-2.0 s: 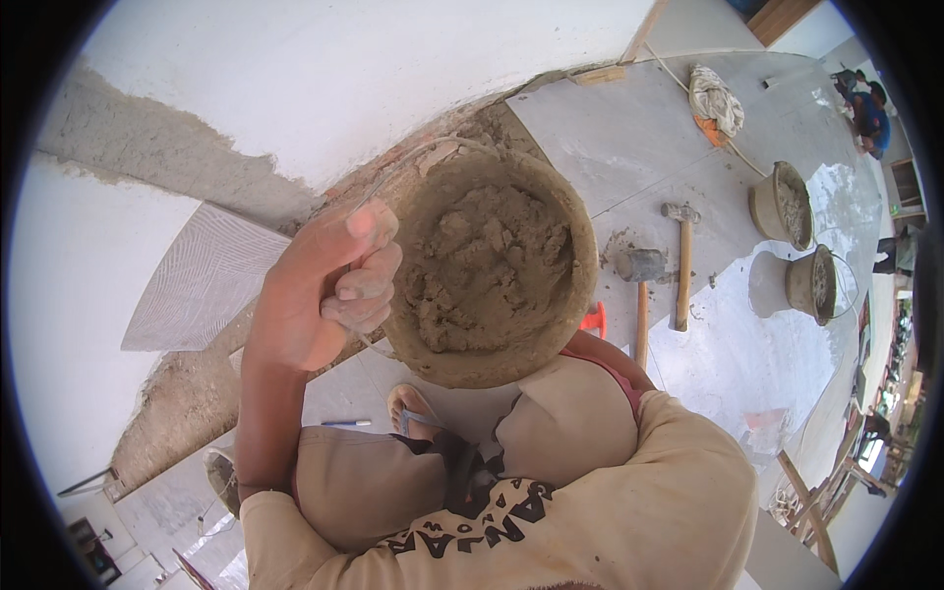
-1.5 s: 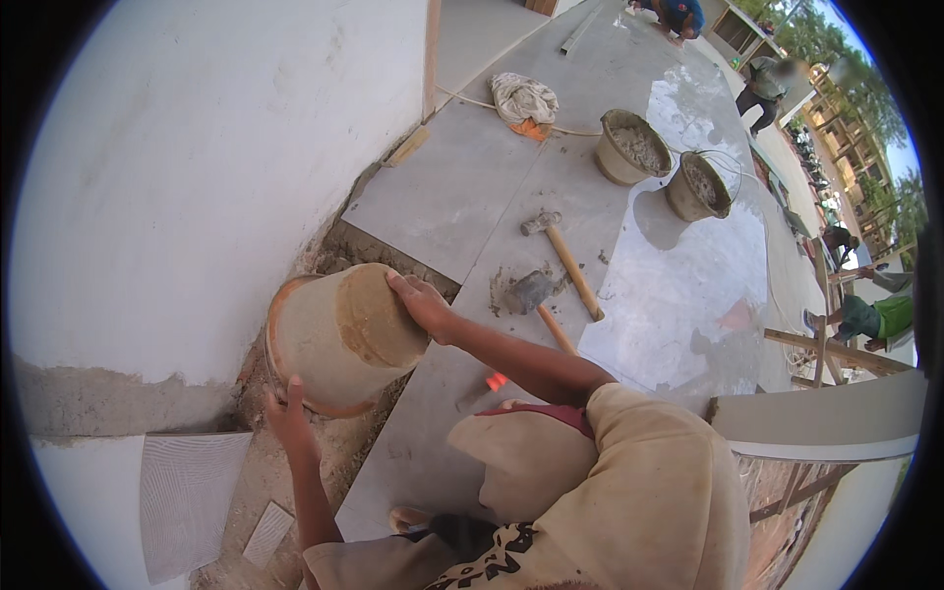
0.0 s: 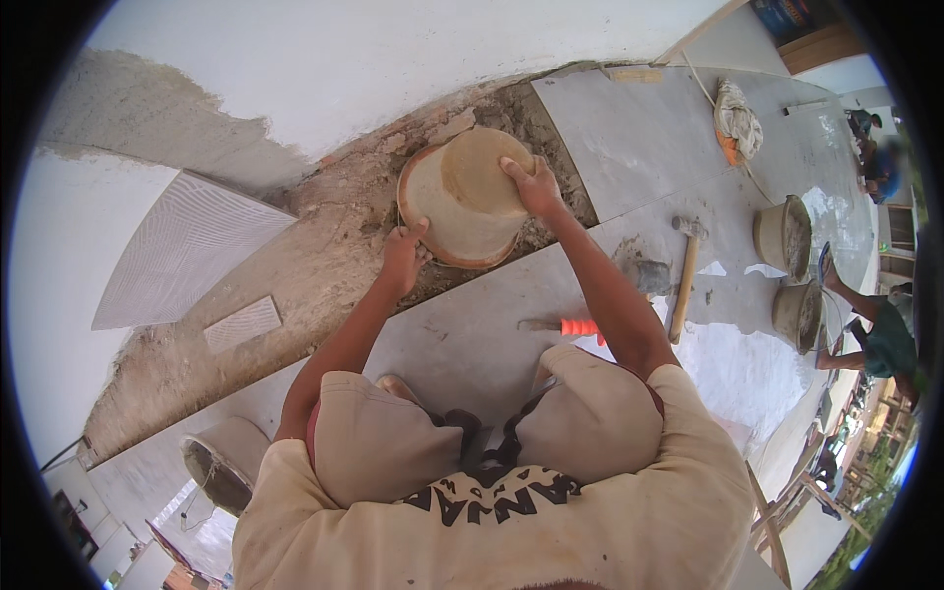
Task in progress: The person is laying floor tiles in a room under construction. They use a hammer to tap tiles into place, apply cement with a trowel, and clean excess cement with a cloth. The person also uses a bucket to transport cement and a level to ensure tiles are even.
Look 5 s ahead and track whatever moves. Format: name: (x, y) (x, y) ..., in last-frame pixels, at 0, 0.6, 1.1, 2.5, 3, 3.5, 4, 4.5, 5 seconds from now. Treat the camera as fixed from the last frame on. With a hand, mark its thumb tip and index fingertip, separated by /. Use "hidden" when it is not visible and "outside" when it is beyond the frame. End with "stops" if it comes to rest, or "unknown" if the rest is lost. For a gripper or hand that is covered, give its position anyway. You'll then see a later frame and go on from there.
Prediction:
mortar bucket with wire handle: (465, 199) (453, 190) (437, 171) (303, 210) (353, 191) (617, 228) (699, 236) (755, 311) (762, 382)
black rubber mallet with wooden handle: (651, 280) (651, 280) (651, 280) (651, 280) (651, 280) (651, 280) (651, 280) (651, 280) (630, 303)
left hand: (414, 222)/(411, 229) (403, 223)/(410, 224) (383, 220)/(396, 215) (304, 278)/(303, 264) (284, 252)/(294, 239) (691, 156)/(641, 181) (789, 250)/(769, 257) (736, 274)/(713, 255) (627, 297)/(617, 252)
right hand: (497, 155)/(523, 145) (489, 161)/(507, 138) (471, 168)/(502, 99) (329, 238)/(348, 147) (401, 178)/(421, 136) (625, 254)/(592, 228) (677, 290)/(656, 277) (754, 363)/(754, 353) (734, 370)/(719, 360)

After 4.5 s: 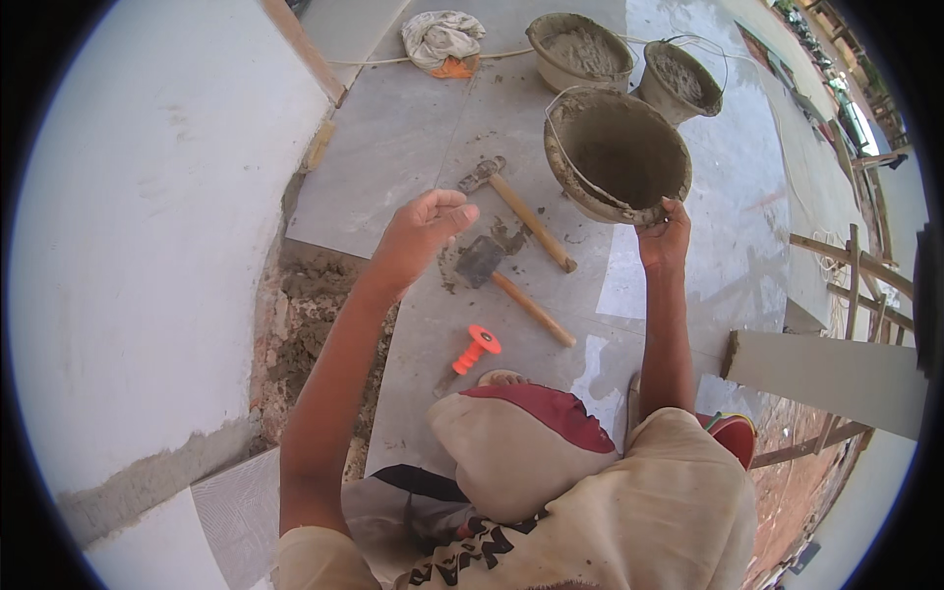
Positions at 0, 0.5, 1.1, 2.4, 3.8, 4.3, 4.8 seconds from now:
mortar bucket with wire handle: (617, 155) (712, 191) stops
mortar bucket with wire handle and damp base: (578, 55) (578, 55) (581, 56) (563, 200) (295, 453) (303, 446) (266, 461)
black rubber mallet with wooden handle: (501, 282) (505, 283) (570, 290) stops
left hand: (474, 211)/(465, 207) (496, 284)/(458, 258) (502, 324)/(489, 312) (327, 442)/(326, 436) (280, 498)/(286, 467) (276, 490)/(289, 480) (241, 507)/(251, 499)
right hand: (668, 200)/(664, 187) (678, 212)/(661, 215) (611, 74)/(605, 86) (598, 122)/(600, 131) (261, 436)/(268, 421) (282, 401)/(288, 392) (246, 407)/(252, 405)

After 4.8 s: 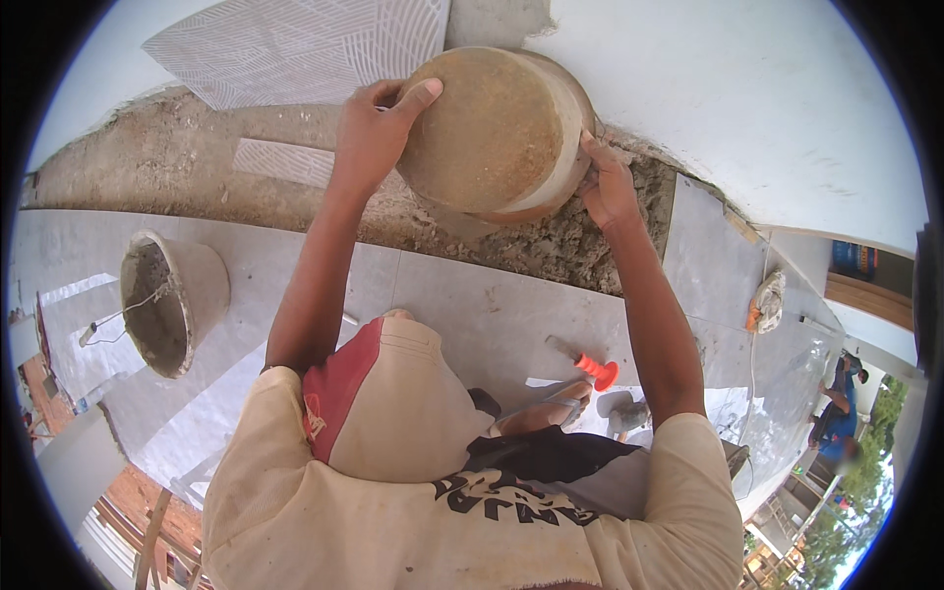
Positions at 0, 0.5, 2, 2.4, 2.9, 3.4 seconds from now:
mortar bucket with wire handle and damp base: (494, 136) (453, 149) (513, 116) (758, 332) (705, 519) (675, 503)
left hand: (435, 84)/(417, 91) (376, 109)/(368, 111) (374, 98)/(398, 101) (461, 106)/(466, 113) (612, 113)/(597, 109) (644, 189)/(634, 169)
right hand: (591, 135)/(575, 131) (535, 153)/(523, 153) (616, 123)/(631, 126) (779, 388)/(789, 396) (714, 520)/(723, 523) (718, 462)/(712, 462)

